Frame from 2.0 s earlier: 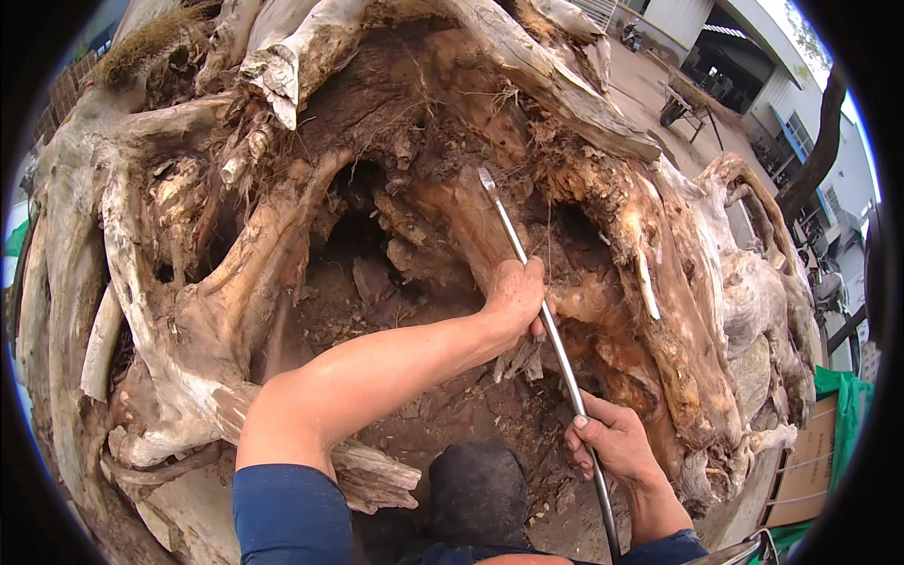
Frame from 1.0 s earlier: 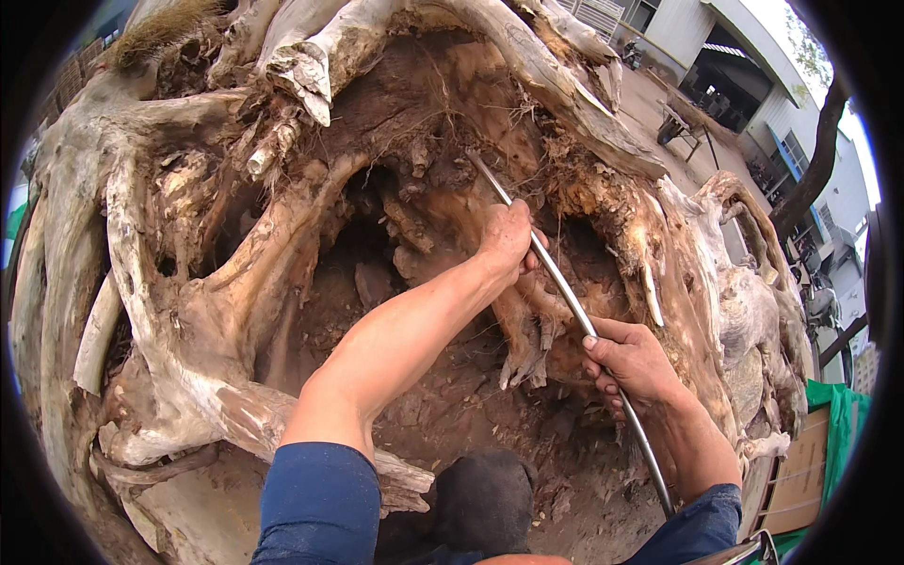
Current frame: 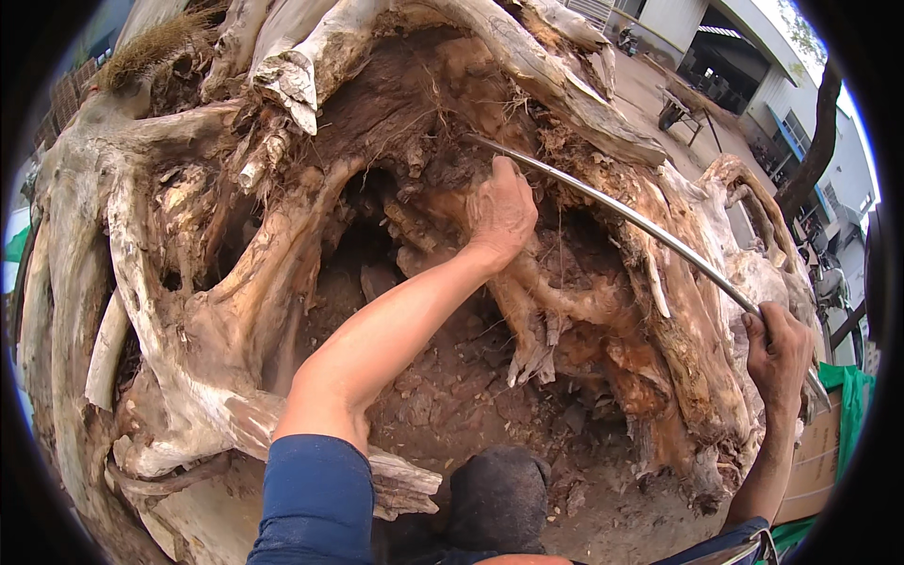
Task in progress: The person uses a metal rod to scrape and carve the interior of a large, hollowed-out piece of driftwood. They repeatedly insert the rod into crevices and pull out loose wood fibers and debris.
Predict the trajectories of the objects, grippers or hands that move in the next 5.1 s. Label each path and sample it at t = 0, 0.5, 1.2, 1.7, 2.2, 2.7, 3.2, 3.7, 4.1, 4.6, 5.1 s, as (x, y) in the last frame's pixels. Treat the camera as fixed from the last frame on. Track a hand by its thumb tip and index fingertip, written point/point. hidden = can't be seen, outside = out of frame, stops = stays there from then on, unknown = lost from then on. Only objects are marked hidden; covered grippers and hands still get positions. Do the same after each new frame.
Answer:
long metal rod with flat tip: (647, 226) (666, 210) (661, 209) (632, 184) (649, 200) (657, 186) (639, 245) (509, 346) (474, 348) (464, 329) (462, 328)
left hand: (520, 180)/(511, 172) (528, 204)/(540, 176) (572, 192)/(594, 168) (568, 183)/(592, 152) (575, 174)/(583, 170) (586, 150)/(585, 146) (568, 203)/(570, 202) (505, 332)/(509, 328) (456, 321)/(443, 321) (468, 287)/(466, 304) (466, 287)/(464, 304)
right hand: (752, 315)/(763, 316) (754, 268)/(771, 275) (741, 262)/(758, 264) (741, 242)/(758, 237) (782, 284)/(804, 262) (788, 255)/(808, 234) (777, 315)/(800, 306) (565, 477)/(566, 495) (509, 469)/(509, 486) (497, 457)/(499, 473) (491, 452)/(489, 466)

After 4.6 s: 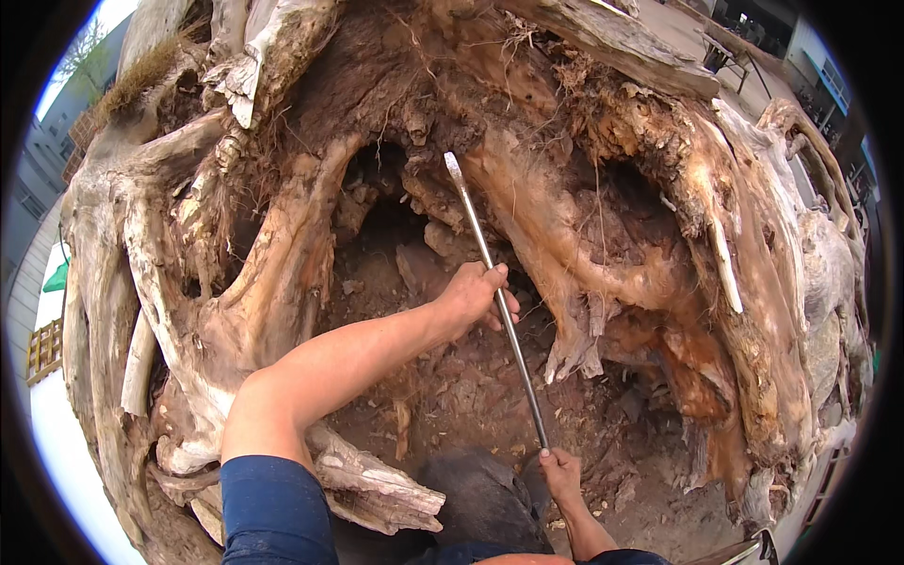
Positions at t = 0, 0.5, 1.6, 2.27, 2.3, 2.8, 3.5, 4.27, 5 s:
long metal rod with flat tip: (504, 311) (502, 309) (490, 296) (524, 325) (519, 318) (503, 305) (481, 282) (416, 281) (411, 271)
left hand: (502, 264)/(503, 283) (501, 265)/(500, 284) (496, 225)/(492, 237) (505, 228)/(510, 246) (501, 221)/(507, 239) (479, 218)/(482, 227) (466, 215)/(470, 224) (389, 227)/(396, 241) (385, 218)/(391, 228)
right hand: (541, 451)/(544, 467) (535, 445)/(533, 459) (512, 446)/(520, 458) (545, 456)/(550, 471) (544, 454)/(549, 469) (536, 439)/(537, 460) (527, 421)/(532, 437) (501, 401)/(503, 419) (485, 383)/(493, 399)

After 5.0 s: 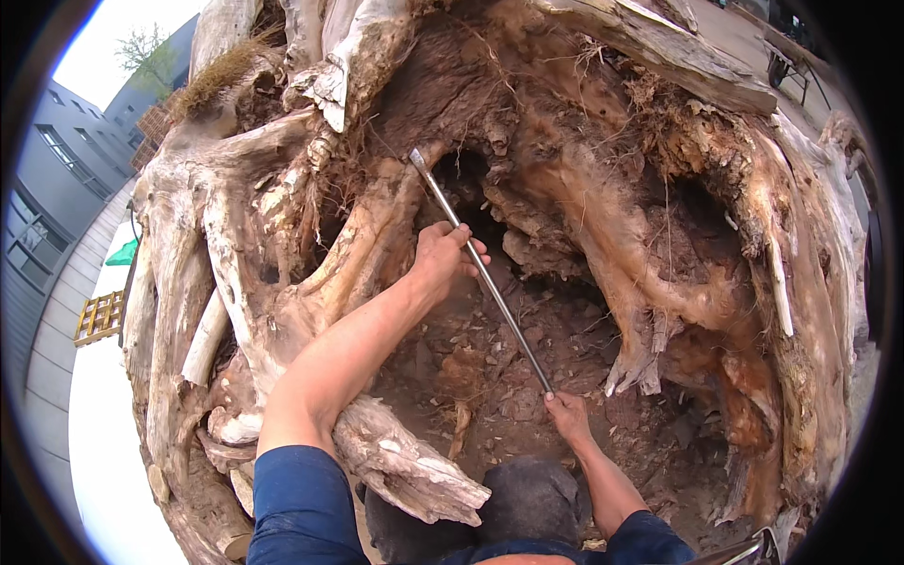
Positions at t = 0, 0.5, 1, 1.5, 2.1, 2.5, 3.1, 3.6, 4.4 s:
long metal rod with flat tip: (486, 277) (452, 252) (459, 252) (509, 286) (522, 285) (486, 286) (470, 284) (464, 275) (578, 279)
left hand: (464, 225)/(470, 234) (431, 198)/(437, 205) (456, 214)/(459, 231) (504, 251)/(506, 262) (523, 248)/(523, 261) (478, 239)/(479, 254) (461, 223)/(468, 234) (465, 239)/(469, 254) (581, 282)/(563, 280)
right hand: (546, 393)/(551, 410) (513, 373)/(516, 388) (522, 379)/(528, 398) (562, 421)/(566, 438) (563, 423)/(560, 441) (533, 410)/(530, 433) (490, 394)/(487, 415) (482, 366)/(477, 395) (497, 373)/(502, 404)

